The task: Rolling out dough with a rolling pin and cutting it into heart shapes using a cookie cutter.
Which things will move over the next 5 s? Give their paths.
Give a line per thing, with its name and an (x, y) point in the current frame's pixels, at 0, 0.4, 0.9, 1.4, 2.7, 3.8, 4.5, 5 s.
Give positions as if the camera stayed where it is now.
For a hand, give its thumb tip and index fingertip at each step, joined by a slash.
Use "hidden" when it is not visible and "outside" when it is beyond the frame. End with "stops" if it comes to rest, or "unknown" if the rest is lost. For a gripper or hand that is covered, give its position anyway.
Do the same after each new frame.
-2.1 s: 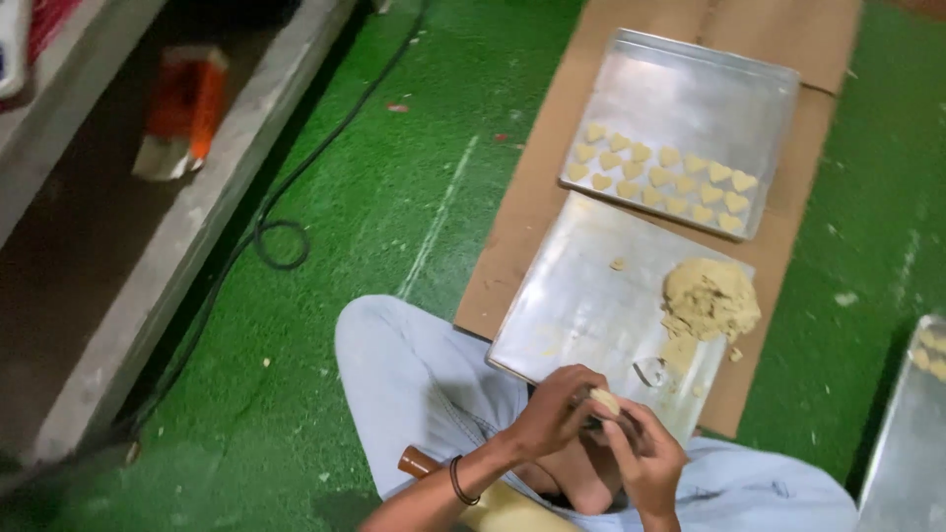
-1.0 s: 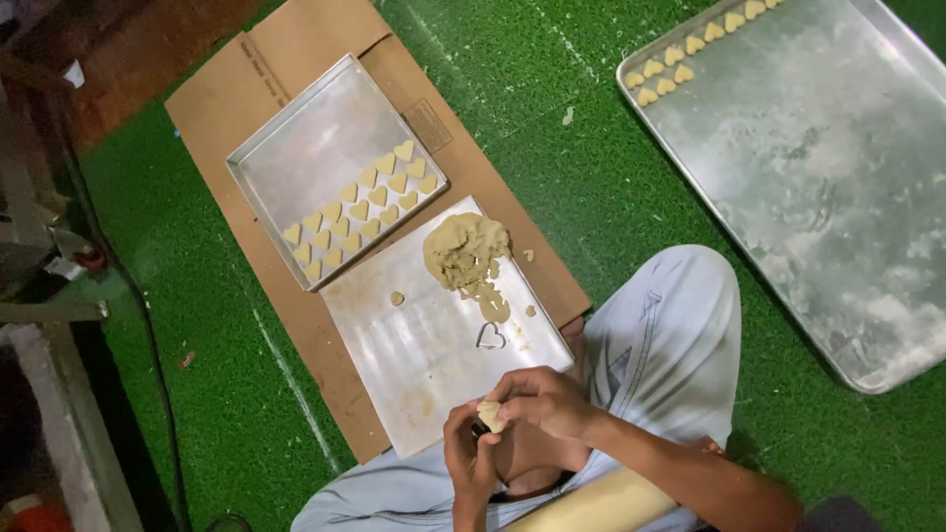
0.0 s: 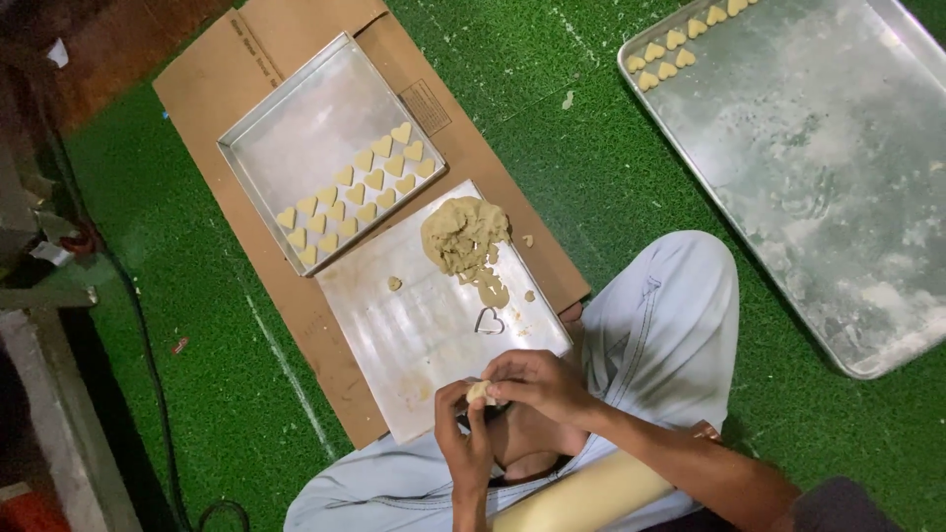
small piece of dough: (479, 392) (482, 398) (485, 391) (486, 383) hidden (486, 385) (462, 401) (465, 396)
metal heart cookie cutter: (489, 322) (489, 322) (489, 322) (489, 322) (489, 322) (489, 322) (487, 292) (462, 224)
left hand: (481, 398)/(477, 388) (480, 403)/(477, 392) (497, 398)/(482, 379) (477, 381)/(488, 373) (492, 414)/(504, 411) (496, 397)/(494, 377) (475, 407)/(472, 390) (467, 399)/(481, 382)
right hand: (496, 393)/(485, 380) (498, 405)/(487, 394) (502, 398)/(493, 387) (501, 393)/(495, 384) (519, 272)/(503, 260) unknown

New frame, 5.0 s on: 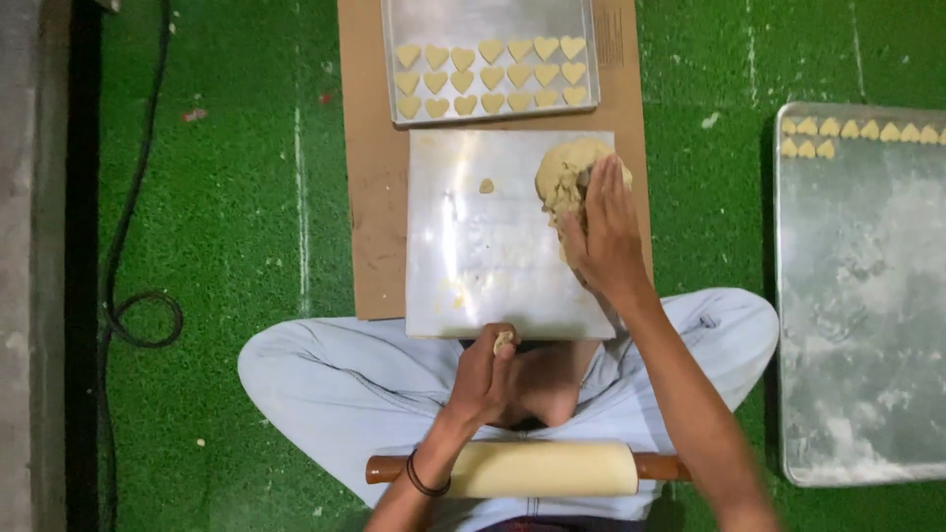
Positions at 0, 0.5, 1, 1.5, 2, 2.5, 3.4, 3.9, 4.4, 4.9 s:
small piece of dough: (503, 341) (499, 338) (507, 334) (484, 388) (472, 384) (493, 370) (505, 341) (505, 347) (506, 356) (518, 336)
left hand: (507, 346)/(521, 337) (503, 335)/(515, 334) (505, 341)/(517, 305) (453, 354)/(509, 319) (433, 329)/(477, 311) (463, 323)/(487, 312) (512, 348)/(510, 332) (502, 351)/(506, 336) (493, 355)/(506, 304) (517, 346)/(515, 323)
right hand: (567, 214)/(594, 164) (530, 327)/(529, 304) (517, 353)/(512, 331) (504, 399)/(491, 371) (493, 409)/(483, 390) (505, 385)/(504, 355) (522, 359)/(520, 342) (523, 364)/(521, 344) (516, 371)/(521, 363) (527, 345)/(530, 334)

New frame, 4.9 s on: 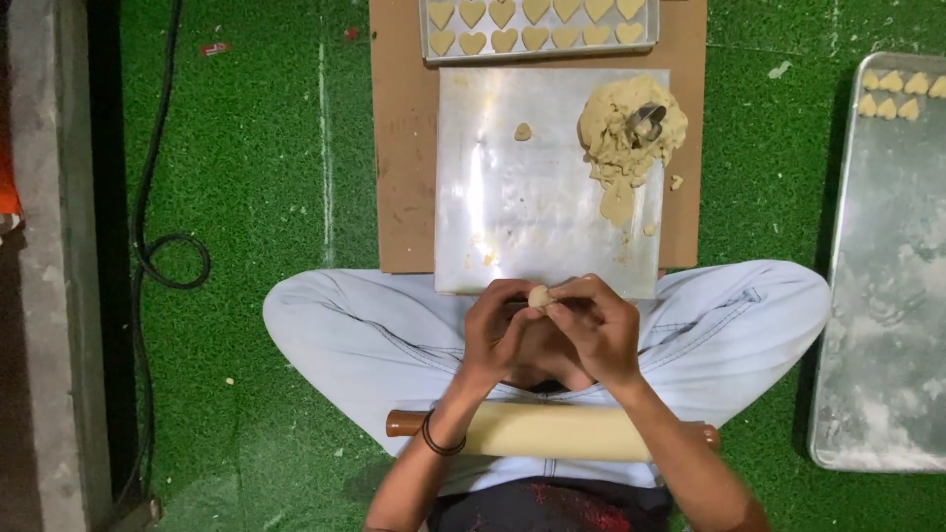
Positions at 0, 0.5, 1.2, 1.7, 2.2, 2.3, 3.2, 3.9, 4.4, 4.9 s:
small piece of dough: (540, 297) (538, 306) (535, 312) (535, 316) (515, 327) (511, 325) hidden hidden hidden hidden
left hand: (539, 308)/(538, 284) (532, 311)/(540, 290) (532, 309)/(539, 295) (520, 306)/(538, 287) (488, 281)/(536, 270) (496, 277)/(538, 269) (522, 337)/(545, 259) (519, 349)/(541, 261) (527, 372)/(551, 268) (477, 341)/(509, 253)
right hand: (548, 307)/(552, 296) (546, 317)/(549, 305) (542, 324)/(546, 315) (550, 321)/(549, 313) (525, 341)/(523, 337) (544, 346)/(536, 333) (551, 399)/(540, 301) (554, 404)/(528, 291) (582, 443)/(559, 330) (498, 370)/(510, 320)

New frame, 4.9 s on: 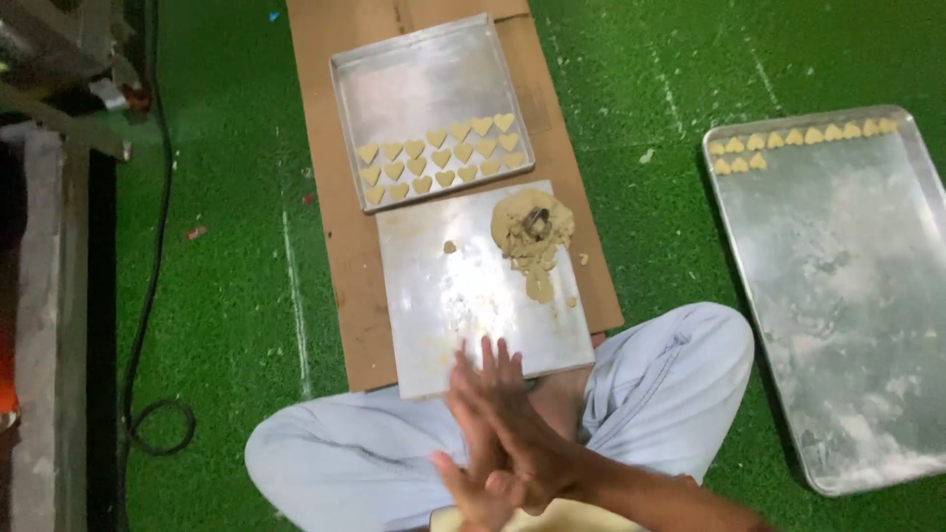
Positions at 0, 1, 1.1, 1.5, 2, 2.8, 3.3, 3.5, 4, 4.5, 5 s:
small piece of dough: hidden hidden (500, 403) (505, 349) (485, 325) stops
cream rolling pin with brown handles: (535, 519) (535, 519) (535, 519) (535, 519) (535, 519) (535, 519) (535, 519) (535, 519) (539, 477) (483, 319) (467, 307)
left hand: (429, 431)/(450, 349) (498, 414)/(499, 357) (477, 374)/(487, 330) (459, 358)/(461, 324) (468, 334)/(467, 313) (430, 330)/(421, 300) (469, 353)/(466, 333) (504, 485)/(485, 450) (518, 509)/(501, 454) (470, 350)/(437, 307) (435, 284)/(401, 262)
right hand: (458, 459)/(452, 405) (469, 444)/(451, 360) (472, 415)/(455, 370) (497, 358)/(495, 341) (476, 328)/(476, 318) (440, 284)/(437, 243) (474, 302)/(465, 293) (569, 417)/(560, 417) (582, 465)/(590, 435) (509, 298)/(522, 295) (504, 264)/(511, 270)

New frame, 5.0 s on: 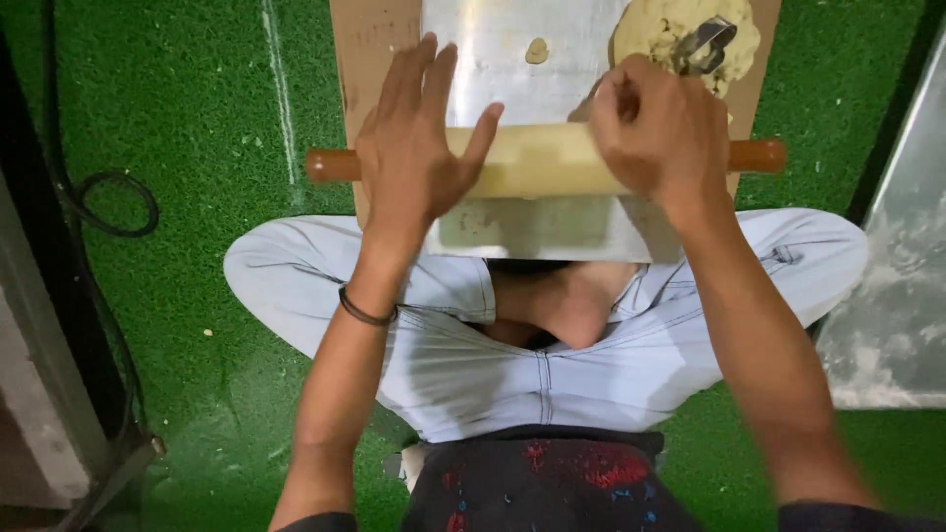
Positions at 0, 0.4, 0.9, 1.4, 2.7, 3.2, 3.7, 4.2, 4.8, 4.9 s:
cream rolling pin with brown handles: (544, 160) (549, 204) (549, 189) (537, 162) (546, 156) (554, 151) (568, 227) (571, 247) stops
left hand: (494, 104)/(448, 50) (502, 211)/(465, 154) (500, 185)/(466, 136) (497, 122)/(460, 70) (509, 92)/(474, 39) (521, 94)/(478, 44) (538, 255)/(512, 202) (515, 257)/(522, 219) stops
right hand: (612, 96)/(614, 107) (602, 190)/(606, 170) (599, 167)/(600, 155) (599, 105)/(597, 119) (610, 70)/(616, 91) (612, 75)/(610, 96) (600, 212)/(588, 190) (554, 174)/(530, 142) (562, 186)/(568, 160) (572, 188)/(575, 167)

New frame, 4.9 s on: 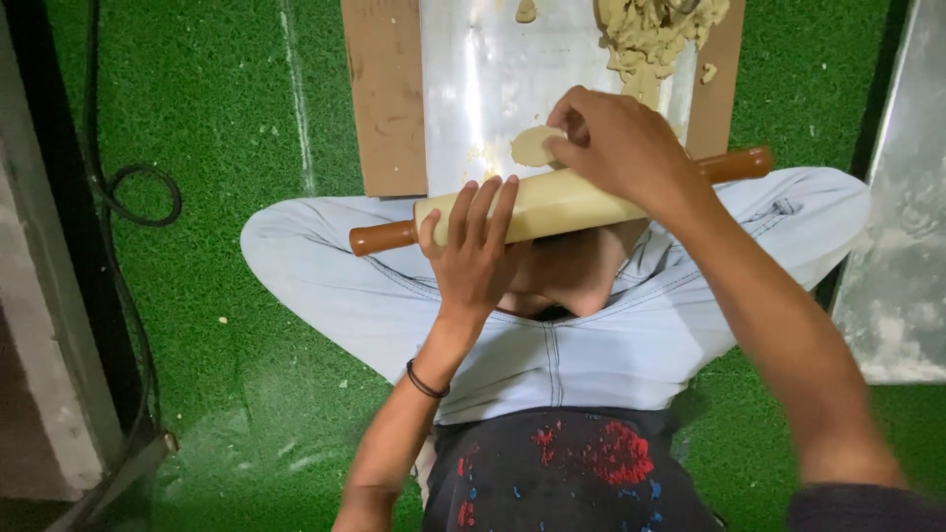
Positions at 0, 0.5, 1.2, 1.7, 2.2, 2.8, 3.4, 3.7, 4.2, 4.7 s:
metal heart cookie cutter: (683, 4) (683, 4) (683, 4) (683, 4) (683, 4) (683, 4) (657, 35) (538, 147) stops
cream rolling pin with brown handles: (557, 202) (543, 148) (539, 153) (530, 168) (530, 136) (543, 266) (538, 265) (537, 269) (536, 266) (551, 262)
left hand: (513, 219)/(511, 176) (523, 182)/(491, 113) (523, 160)/(474, 110) (516, 200)/(482, 145) (503, 145)/(481, 96) (522, 273)/(519, 243) (527, 265)/(515, 233) (529, 270)/(520, 240) (518, 291)/(500, 243) (497, 286)/(475, 235)
right hand: (559, 148)/(562, 129) (557, 105)/(567, 96) (563, 105)/(561, 85) (553, 160)/(557, 116) (557, 99)/(562, 77) (658, 82)/(698, 32) (634, 70)/(651, 16) (551, 163)/(532, 131) (595, 193)/(587, 175) (611, 257)/(625, 220)

